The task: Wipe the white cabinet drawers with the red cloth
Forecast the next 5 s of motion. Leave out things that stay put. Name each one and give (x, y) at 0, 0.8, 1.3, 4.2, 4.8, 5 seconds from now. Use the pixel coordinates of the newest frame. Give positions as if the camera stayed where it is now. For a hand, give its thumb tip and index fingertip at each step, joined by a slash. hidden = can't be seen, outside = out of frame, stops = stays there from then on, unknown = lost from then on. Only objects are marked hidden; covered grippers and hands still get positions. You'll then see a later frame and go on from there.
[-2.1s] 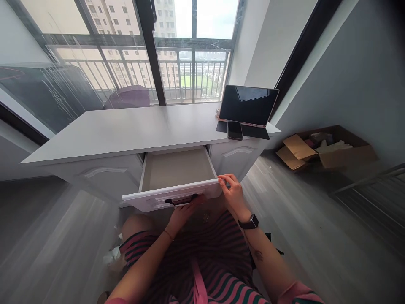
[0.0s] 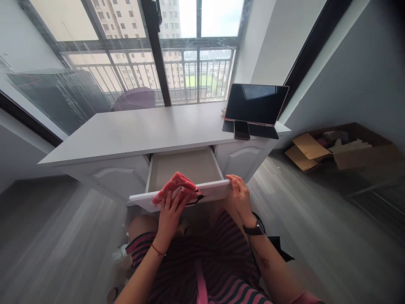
red cloth: (178, 187) (171, 214) (176, 223) hidden (175, 192) (184, 191)
white top drawer with black handle: (182, 180) (183, 177) (181, 168) (182, 161) stops
white middle drawer with black handle: hidden hidden (183, 187) (186, 197) (187, 199) (188, 199)
left hand: (174, 208)/(188, 196) (177, 226)/(167, 208) (174, 232)/(171, 227) unknown
right hand: (235, 180)/(226, 177) (187, 197)/(184, 195) (183, 175)/(183, 175) (194, 223)/(187, 211) (190, 224)/(185, 212) (190, 223)/(185, 212)

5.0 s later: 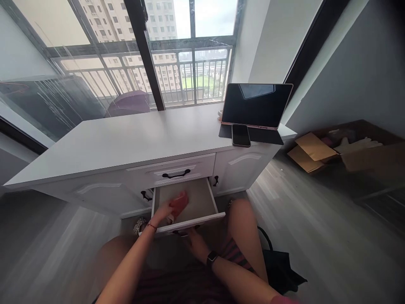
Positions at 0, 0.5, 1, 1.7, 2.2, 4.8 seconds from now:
red cloth: (178, 205) (203, 208) (202, 205) (199, 188) hidden (174, 194)
left hand: (174, 209)/(177, 207) (207, 217)/(207, 209) (201, 216)/(209, 216) (196, 193)/(202, 190) unknown
right hand: (186, 243)/(181, 230) (189, 242)/(180, 232) (183, 245)/(177, 242) (188, 228)/(185, 223) (187, 227)/(185, 224) (187, 223)/(185, 226)

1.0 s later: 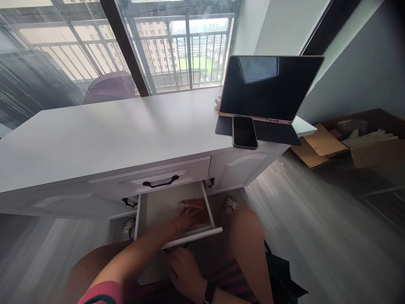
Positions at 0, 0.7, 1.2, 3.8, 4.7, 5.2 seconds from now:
red cloth: (195, 210) (192, 190) hidden (164, 197) hidden hidden
left hand: (194, 223)/(203, 222) (189, 196)/(196, 192) unknown
right hand: (170, 265)/(164, 262) (177, 246)/(173, 240) (176, 244)/(173, 242) (175, 240)/(173, 243) (193, 240)/(191, 235) (197, 220)/(201, 215)

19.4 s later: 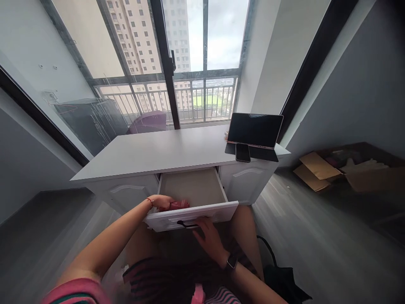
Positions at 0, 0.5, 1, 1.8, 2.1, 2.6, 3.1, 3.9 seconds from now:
red cloth: (177, 205) (165, 214) (148, 227) (210, 207) (220, 208) (220, 217) (177, 224) (187, 210)
right hand: (196, 230)/(194, 224) (220, 214)/(217, 208) (228, 209)/(225, 201) (233, 200)/(225, 198) (233, 199)/(231, 187) (229, 200)/(225, 196) stops

